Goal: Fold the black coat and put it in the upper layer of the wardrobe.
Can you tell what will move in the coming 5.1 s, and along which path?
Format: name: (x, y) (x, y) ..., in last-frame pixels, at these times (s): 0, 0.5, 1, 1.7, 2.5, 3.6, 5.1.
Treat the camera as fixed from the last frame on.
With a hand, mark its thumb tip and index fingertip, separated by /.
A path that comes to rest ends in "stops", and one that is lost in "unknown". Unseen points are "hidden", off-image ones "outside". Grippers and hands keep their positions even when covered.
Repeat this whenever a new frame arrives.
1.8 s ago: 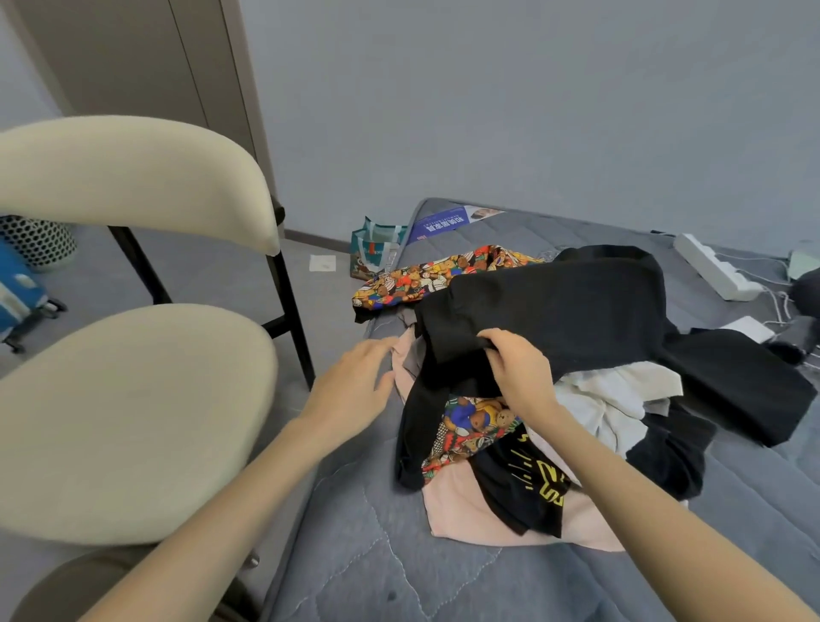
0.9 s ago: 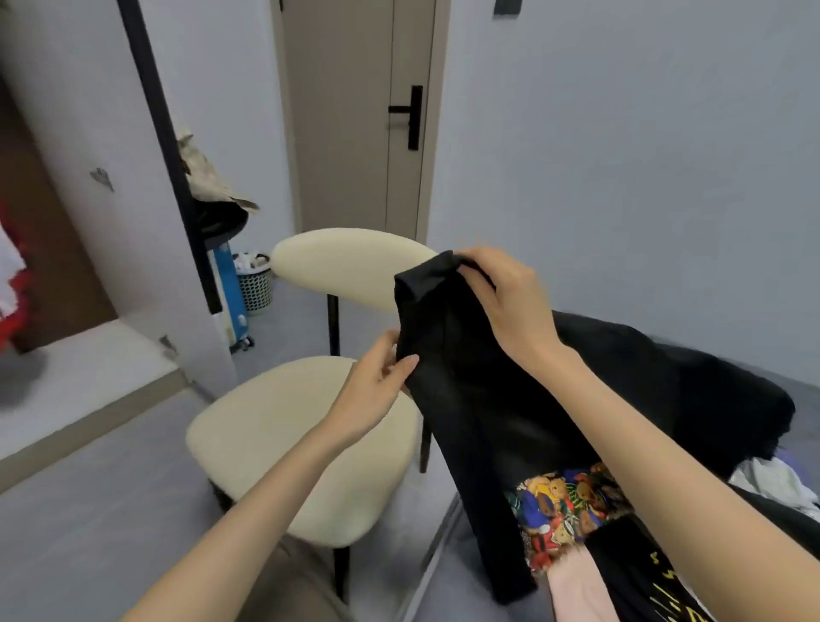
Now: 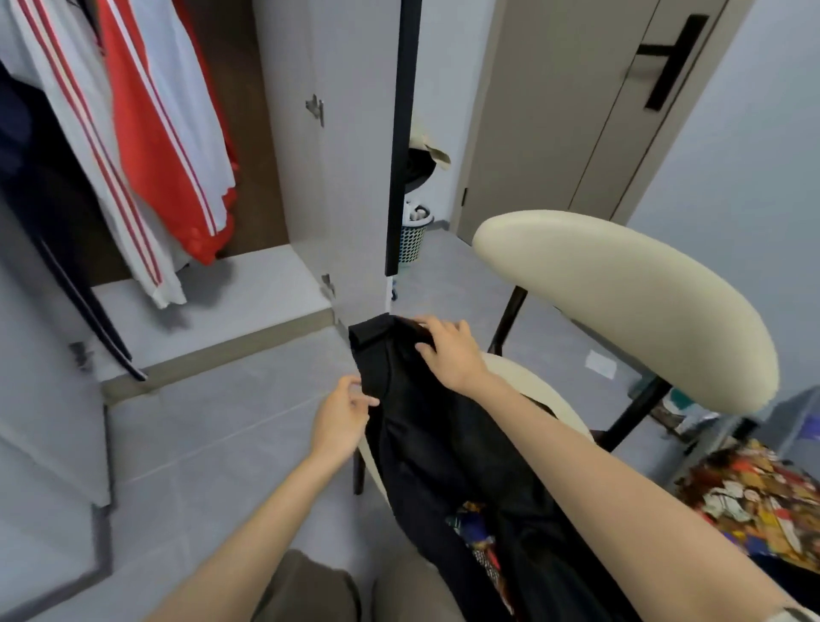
black coat with teddy bear print: (480, 494) (545, 547) (580, 573) (526, 445) (472, 459) (489, 553) (460, 484)
left hand: (364, 395)/(366, 381) (496, 484)/(498, 442) (503, 572)/(541, 535) (459, 339)/(468, 334) (383, 541)/(438, 478) (412, 586)/(397, 578) (441, 381)/(408, 350)
right hand: (422, 342)/(417, 322) (594, 513)/(586, 500) (656, 618)/(658, 601) (601, 356)/(588, 343) (491, 583)/(503, 526) (563, 596)/(539, 586) (537, 373)/(553, 345)

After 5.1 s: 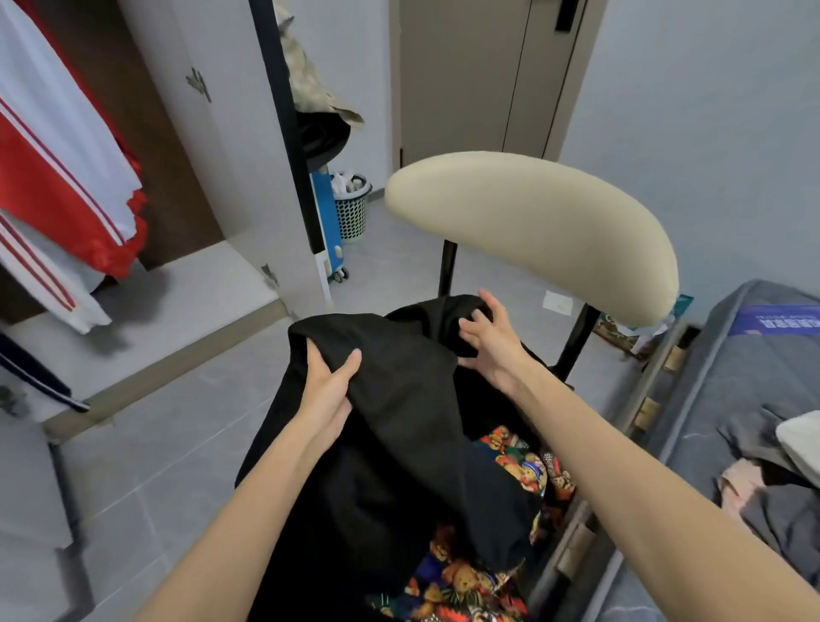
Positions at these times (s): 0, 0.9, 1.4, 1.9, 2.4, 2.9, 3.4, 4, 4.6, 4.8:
black coat with teddy bear print: (397, 449) (387, 409) (396, 451) (409, 444) (407, 448) (421, 454) (420, 466) (441, 473) (446, 498) (434, 498)
left hand: (361, 351)/(326, 326) (364, 326)/(293, 301) (398, 399)/(377, 401) (425, 435)/(393, 428) (509, 453)/(512, 423) (524, 396)/(544, 339) (497, 364)/(503, 350) (571, 462)/(580, 400) (565, 474)/(563, 457) (564, 456)/(556, 449)
right hand: (458, 324)/(472, 292) (403, 287)/(405, 224) (469, 392)/(480, 394) (553, 420)/(561, 413) (567, 435)/(571, 439) (558, 389)/(540, 386) (556, 450)/(567, 437) (656, 402)/(643, 409) (692, 401)/(648, 405) (627, 487)/(604, 466)

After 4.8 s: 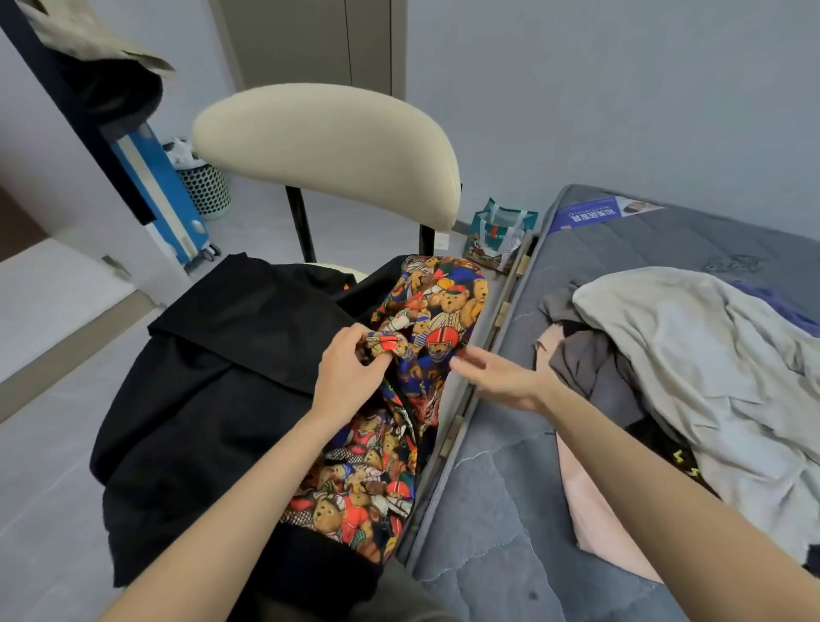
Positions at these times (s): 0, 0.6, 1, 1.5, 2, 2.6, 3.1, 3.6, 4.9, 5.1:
black coat with teddy bear print: (282, 417) (317, 407) (341, 419) (353, 426) (336, 428) (267, 412) (263, 393) (277, 398) stops
left hand: (390, 348)/(382, 345) (477, 377)/(469, 343) (536, 472)/(528, 446) (606, 559)/(600, 487) (520, 433)/(541, 448) (263, 302)/(274, 298) (213, 315)/(175, 308) (323, 350)/(327, 313) (323, 368)/(332, 331) (316, 363)/(329, 323)
right hand: (443, 359)/(440, 354) (544, 279)/(537, 299) (612, 412)/(629, 430) (649, 444)/(642, 448) (612, 368)/(592, 378) (325, 238)/(321, 252) (292, 284)/(284, 268) (366, 326)/(386, 297) (377, 395)/(404, 382) (395, 394)/(398, 363)

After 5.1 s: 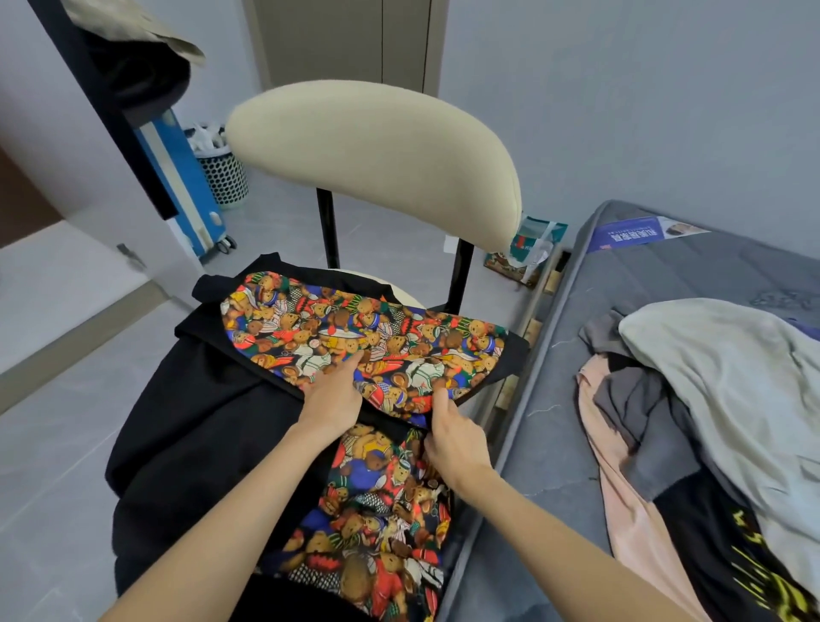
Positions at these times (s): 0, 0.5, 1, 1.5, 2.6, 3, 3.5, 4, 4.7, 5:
black coat with teddy bear print: (307, 423) (310, 427) (310, 422) (311, 418) (311, 396) (328, 392) (341, 392) (330, 391) (286, 357) (292, 415)
left hand: (346, 387)/(362, 343) (341, 417)/(374, 357) (419, 412)/(407, 368) (366, 380)/(357, 343) (275, 329)/(252, 292) (362, 312)/(365, 273) (351, 320)/(373, 266) (318, 301)/(332, 287) (186, 257)/(210, 247) (191, 384)/(210, 357)
right hand: (429, 425)/(434, 391) (475, 470)/(477, 443) (471, 373)/(501, 388) (459, 373)/(463, 342) (356, 311)/(376, 291) (406, 331)/(449, 311) (409, 354)/(450, 336) (416, 350)/(425, 317) (384, 271)/(361, 241) (369, 404)/(350, 364)

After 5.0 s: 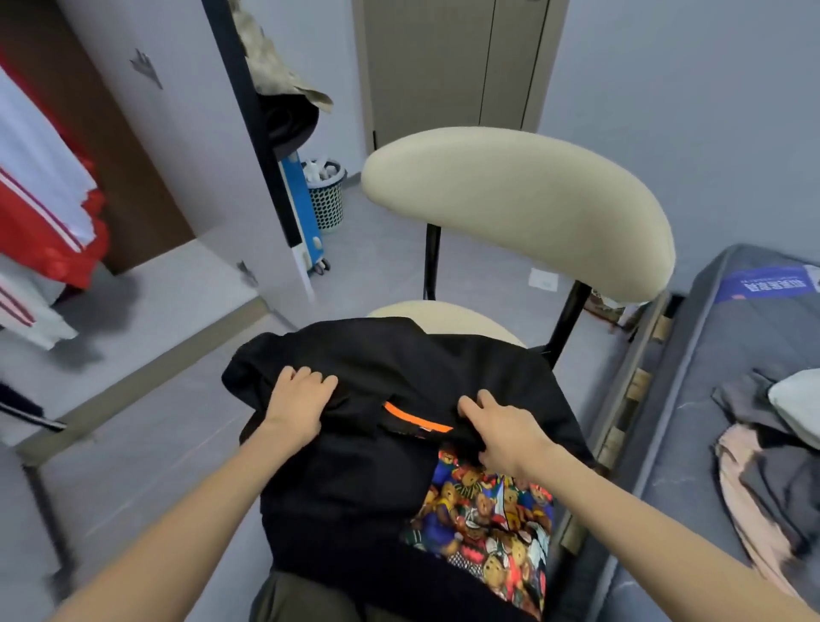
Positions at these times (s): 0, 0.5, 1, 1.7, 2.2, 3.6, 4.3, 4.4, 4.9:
black coat with teddy bear print: (404, 449) (392, 456) (376, 484) (390, 490) (400, 473) (386, 479) (403, 440) (403, 431) (388, 438)
left hand: (314, 405)/(330, 381) (282, 419)/(291, 364) (246, 464)/(270, 412) (366, 454)/(382, 411) (445, 472)/(418, 415) outside (460, 445)/(464, 402) (444, 437)/(447, 395) (426, 440)/(424, 403)
right hand: (481, 449)/(462, 404) (465, 459)/(444, 427) (439, 537)/(419, 501) (528, 445)/(551, 450) (550, 371)/(545, 377) (555, 439)/(555, 440) (540, 346)/(541, 336) (540, 337)/(538, 328) (523, 404)/(550, 420)

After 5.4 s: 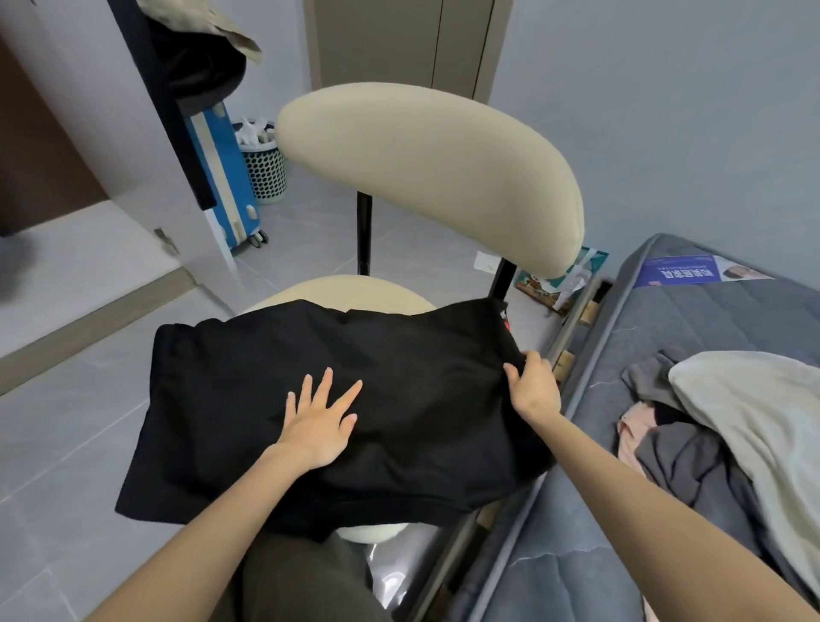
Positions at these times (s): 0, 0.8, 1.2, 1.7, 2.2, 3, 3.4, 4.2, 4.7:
black coat with teddy bear print: (333, 410) (351, 417) (339, 414) (331, 416) (330, 420) (329, 419) (328, 426) (338, 419) (316, 417)
left hand: (352, 411)/(356, 376) (200, 364)/(157, 356) (187, 316)/(186, 336) (159, 333)/(126, 311) (294, 355)/(280, 326) (295, 357)/(277, 327) (293, 359)/(278, 328) (187, 395)/(160, 392) (180, 386)/(159, 377)
right hand: (508, 362)/(519, 358) (303, 355)/(303, 322) (290, 349)/(292, 303) (287, 365)/(315, 322) (366, 335)/(388, 317) (340, 346)/(338, 321) (431, 350)/(441, 330) (237, 428)/(248, 385) (236, 420)/(249, 375)

